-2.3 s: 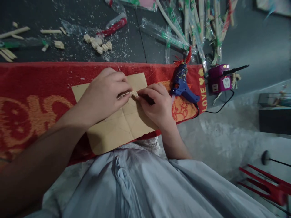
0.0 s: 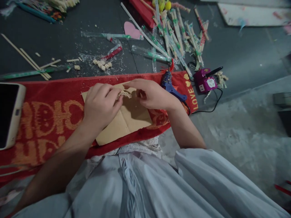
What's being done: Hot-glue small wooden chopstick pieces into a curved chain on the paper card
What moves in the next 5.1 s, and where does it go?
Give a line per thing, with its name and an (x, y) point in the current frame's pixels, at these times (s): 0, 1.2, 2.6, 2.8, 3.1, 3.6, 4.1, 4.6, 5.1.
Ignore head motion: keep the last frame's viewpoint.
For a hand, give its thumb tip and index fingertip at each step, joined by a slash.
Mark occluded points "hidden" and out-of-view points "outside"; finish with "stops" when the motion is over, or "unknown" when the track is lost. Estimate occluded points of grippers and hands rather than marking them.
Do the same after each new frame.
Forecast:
curved chain of wooden pieces: (123, 94) (117, 89) (91, 82) (90, 80) (88, 80) (90, 81) (75, 73) (68, 75) (51, 74)
left hand: (118, 96)/(123, 95) (114, 93)/(116, 88) (93, 73)/(88, 75) (89, 71)/(88, 74) (85, 69)/(86, 74) (87, 71)/(90, 75) (72, 67)/(73, 72) (69, 70)/(60, 76) (46, 63)/(41, 76)
right hand: (142, 97)/(121, 90) (157, 52)/(146, 50) (148, 49)/(144, 53) (140, 54)/(137, 56) (129, 59)/(127, 59) (111, 81)/(110, 85) (91, 88)/(97, 86) (95, 83)/(95, 89) (155, 65)/(152, 66)

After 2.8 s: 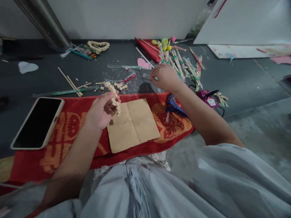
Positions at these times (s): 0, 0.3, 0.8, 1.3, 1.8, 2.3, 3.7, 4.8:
curved chain of wooden pieces: (115, 97) (113, 97) (114, 98) (106, 92) (103, 93) (92, 92) (128, 111) (134, 115)
left hand: (115, 91)/(114, 93) (113, 89)/(114, 93) (114, 91)/(115, 94) (104, 88)/(105, 91) (103, 90)/(98, 94) (93, 86)/(85, 94) (120, 119)/(119, 110) (125, 119)/(127, 115)
right hand: (150, 79)/(148, 80) (142, 83)/(141, 82) (130, 98)/(128, 101) (116, 103)/(119, 102) (119, 100)/(117, 104) (163, 87)/(160, 87) (146, 111)/(145, 107) (149, 113)/(146, 115)

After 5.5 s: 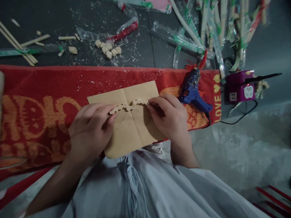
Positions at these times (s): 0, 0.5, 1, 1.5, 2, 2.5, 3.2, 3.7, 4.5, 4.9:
curved chain of wooden pieces: (130, 107) (130, 105) (129, 106) (119, 98) stops
small wooden chopstick piece cluster: (73, 50) (73, 50) (73, 50) (73, 50) (73, 50) (73, 50) (73, 50) (73, 50) (63, 42) (59, 64)
tan paper card: (130, 119) (130, 119) (130, 119) (130, 119) (130, 121) (130, 123) (124, 118) (110, 134) stops
left hand: (114, 114)/(117, 106) (112, 114)/(117, 108) (112, 116)/(112, 107) (108, 128)/(108, 117) (112, 129)/(108, 119) (110, 129)/(108, 116) (96, 121)/(96, 110) (77, 83)/(81, 84) (59, 40)/(67, 44) (73, 70)/(55, 61)
right hand: (151, 103)/(145, 104) (150, 103)/(147, 103) (151, 105)/(146, 102) (154, 117)/(153, 110) (145, 134)/(153, 116) (146, 143)/(147, 142) (138, 134)/(139, 133) (142, 125)/(143, 125) (118, 123)/(126, 118) (115, 109)/(117, 110)

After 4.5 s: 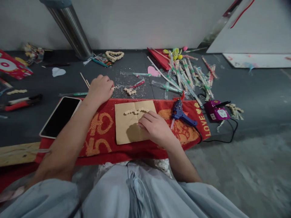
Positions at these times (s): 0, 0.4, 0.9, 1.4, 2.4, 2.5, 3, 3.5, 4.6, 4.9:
small wooden chopstick piece cluster: (113, 88) (115, 96) (114, 114) (107, 129) (91, 127) (91, 127) (91, 129) (103, 122) (126, 119) (128, 119)
left hand: (112, 88)/(113, 89) (119, 98)/(113, 95) (117, 117)/(108, 105) (106, 133)/(103, 117) (91, 130)/(82, 116) (91, 130)/(81, 116) (90, 131)/(82, 117) (94, 128)/(91, 117) (122, 123)/(125, 121) (125, 122)/(126, 120)
right hand: (135, 123)/(139, 125) (133, 118)/(133, 120) (118, 115)/(111, 110) (115, 128)/(111, 130) (109, 120)/(110, 121) (109, 122)/(106, 120) (101, 127)/(90, 122) (100, 122)/(99, 121) (133, 120)/(128, 116) (136, 114)/(133, 115)

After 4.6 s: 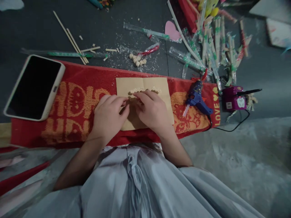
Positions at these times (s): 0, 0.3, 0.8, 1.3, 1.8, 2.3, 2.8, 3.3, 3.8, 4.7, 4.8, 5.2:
curved chain of wooden pieces: (145, 90) (138, 90) (135, 91) (133, 92) hidden hidden hidden hidden hidden (144, 89) (145, 90) (146, 91)
small wooden chopstick piece cluster: (129, 99) (131, 100) (131, 100) hidden hidden hidden hidden hidden hidden (129, 97) (132, 97) (141, 107)
left hand: (124, 104)/(127, 102) (128, 103)/(129, 100) (127, 102)/(130, 101) (125, 101)/(127, 100) (125, 100)/(127, 100) (125, 100)/(127, 100) (125, 101)/(127, 99) (127, 101)/(128, 100) (128, 101)/(129, 99) (130, 98)/(129, 98) (131, 98)/(131, 97) (144, 109)/(138, 104)
right hand: (138, 102)/(132, 96) (145, 94)/(140, 95) (137, 91)/(131, 94) (135, 89)/(131, 95) (134, 90)/(131, 96) (134, 88)/(131, 95) (134, 90)/(131, 95) (134, 90)/(131, 95) (135, 89)/(131, 94) (159, 87)/(157, 93) (164, 90)/(162, 96) (198, 100)/(202, 93)

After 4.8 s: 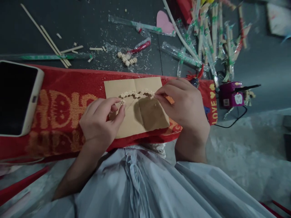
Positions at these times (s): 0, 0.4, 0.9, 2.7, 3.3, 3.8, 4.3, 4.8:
small wooden chopstick piece cluster: (122, 102) (130, 118) (143, 139) hidden hidden (153, 110) (137, 120) (131, 121)
blue hot glue gun: (195, 84) (195, 84) (193, 97) (245, 103) outside (246, 159) (205, 156) (195, 151)
left hand: (121, 105)/(122, 102) (134, 120)/(126, 114) (162, 157)/(136, 139) unknown
right hand: (156, 93)/(155, 100) (194, 100)/(198, 92) (191, 105)/(194, 98) (218, 103)/(215, 111) (257, 125)/(238, 127) (216, 157)/(186, 146) (182, 153)/(171, 151) (176, 150)/(170, 151)

